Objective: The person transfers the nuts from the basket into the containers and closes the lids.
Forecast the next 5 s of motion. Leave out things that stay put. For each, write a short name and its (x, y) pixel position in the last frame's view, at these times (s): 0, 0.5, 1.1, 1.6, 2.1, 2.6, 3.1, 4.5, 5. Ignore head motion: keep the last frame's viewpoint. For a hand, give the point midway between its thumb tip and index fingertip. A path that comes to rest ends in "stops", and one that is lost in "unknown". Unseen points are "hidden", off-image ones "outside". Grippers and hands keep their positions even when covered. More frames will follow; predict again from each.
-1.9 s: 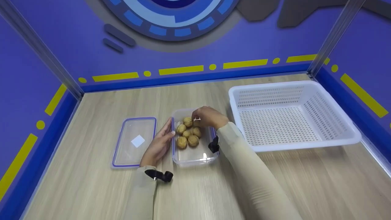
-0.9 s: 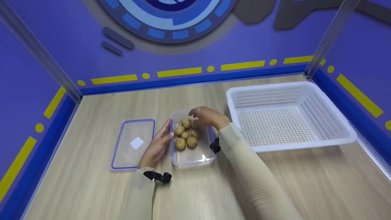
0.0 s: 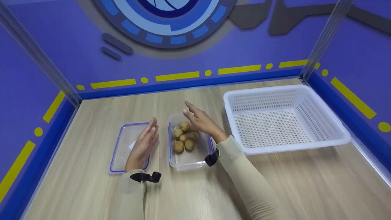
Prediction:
clear plastic lid with blue rim: (129, 147) (129, 147) (129, 147) (129, 147) (129, 147) (132, 150) (127, 151) (136, 141) (148, 136)
left hand: (157, 126) (129, 124) (111, 129) (112, 136) (114, 141) (115, 144) (115, 146) (119, 133) (129, 129)
right hand: (187, 109) (187, 107) (168, 120) (152, 140) (154, 149) (155, 150) (152, 153) (160, 138) (171, 132)

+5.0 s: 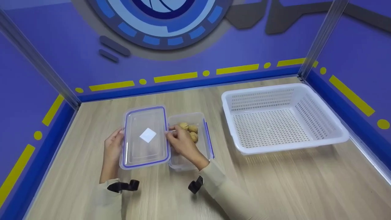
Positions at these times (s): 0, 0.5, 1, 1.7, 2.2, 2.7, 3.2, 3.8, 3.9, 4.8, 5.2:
clear plastic lid with blue rim: (145, 137) (160, 133) (174, 131) (186, 131) (185, 127) (185, 121) (185, 116) (186, 115) (187, 116) (188, 126) (188, 129)
left hand: (127, 131) (141, 127) (154, 125) (166, 129) (165, 126) (164, 121) (163, 119) (163, 122) (163, 122) (164, 125) (167, 124)
right hand: (169, 133) (184, 128) (196, 126) (207, 125) (207, 123) (208, 122) stops

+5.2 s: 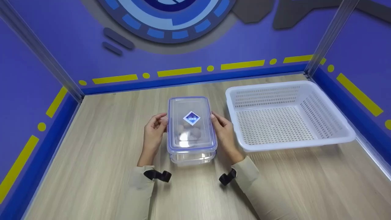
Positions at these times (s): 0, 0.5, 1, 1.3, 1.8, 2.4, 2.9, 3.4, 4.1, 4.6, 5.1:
clear plastic lid with blue rim: (191, 124) (192, 126) (191, 128) (190, 130) (191, 132) stops
left hand: (170, 119) (171, 120) (171, 122) (171, 124) (172, 126) (173, 127) (173, 127) (171, 129) (171, 132) (170, 130) (171, 128)
right hand: (214, 116) (213, 116) (212, 119) (212, 120) (211, 123) stops

